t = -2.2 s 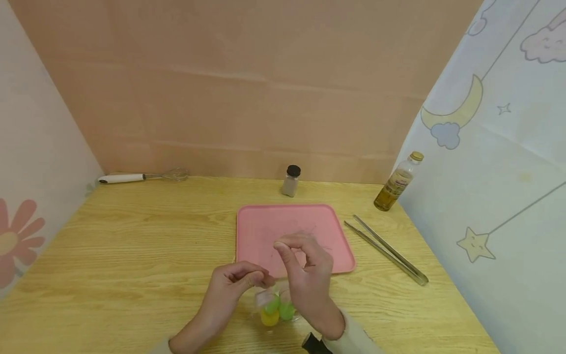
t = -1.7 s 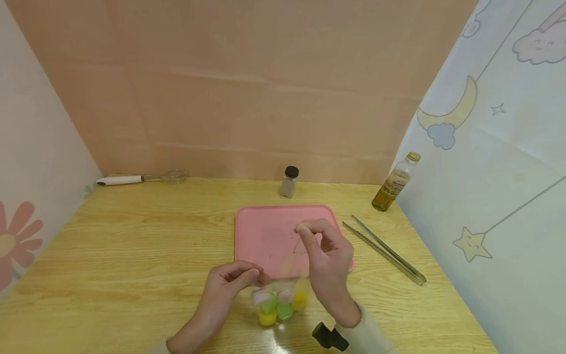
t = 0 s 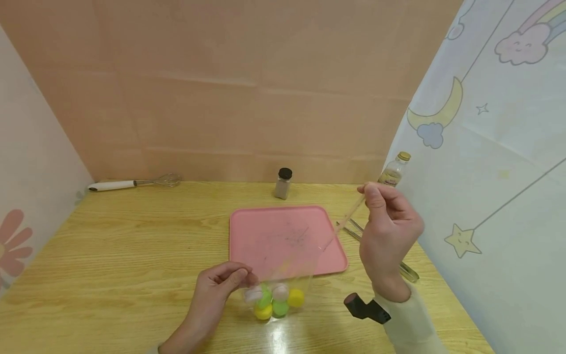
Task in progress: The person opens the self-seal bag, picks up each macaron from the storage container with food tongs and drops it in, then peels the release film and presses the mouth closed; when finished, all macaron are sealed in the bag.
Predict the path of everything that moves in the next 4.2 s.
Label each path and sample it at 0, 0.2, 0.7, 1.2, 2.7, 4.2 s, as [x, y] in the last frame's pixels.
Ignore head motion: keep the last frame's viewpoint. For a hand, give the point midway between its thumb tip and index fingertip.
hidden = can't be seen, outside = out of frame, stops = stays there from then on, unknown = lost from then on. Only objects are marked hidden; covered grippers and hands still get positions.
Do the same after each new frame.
thin clear release film strip: [342, 222] [360, 215] [353, 246] [358, 268] [358, 268] hidden
right hand: [373, 187] [374, 187] [354, 228] [362, 253] [365, 258] [315, 261]

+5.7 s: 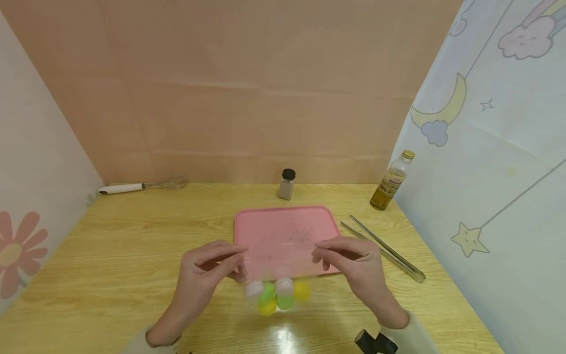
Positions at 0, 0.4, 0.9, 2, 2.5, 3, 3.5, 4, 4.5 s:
left hand: [246, 258] [246, 258] [246, 272] [243, 272] [251, 270] [252, 260] [254, 266] [268, 270] [275, 273]
right hand: [323, 253] [322, 253] [323, 260] [326, 266] [318, 263] [319, 263] [307, 259] [297, 270] [283, 272]

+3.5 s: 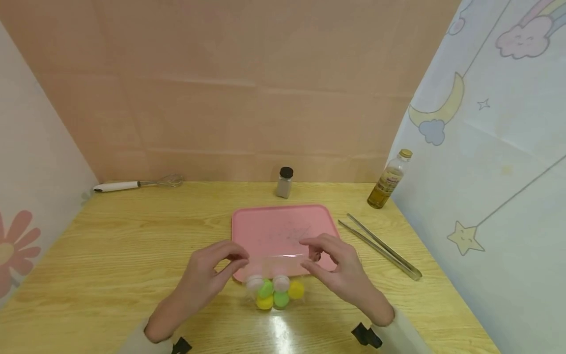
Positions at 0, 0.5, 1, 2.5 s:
left hand: [251, 265] [265, 269] [272, 272] unknown
right hand: [305, 258] [294, 269] [280, 271] unknown

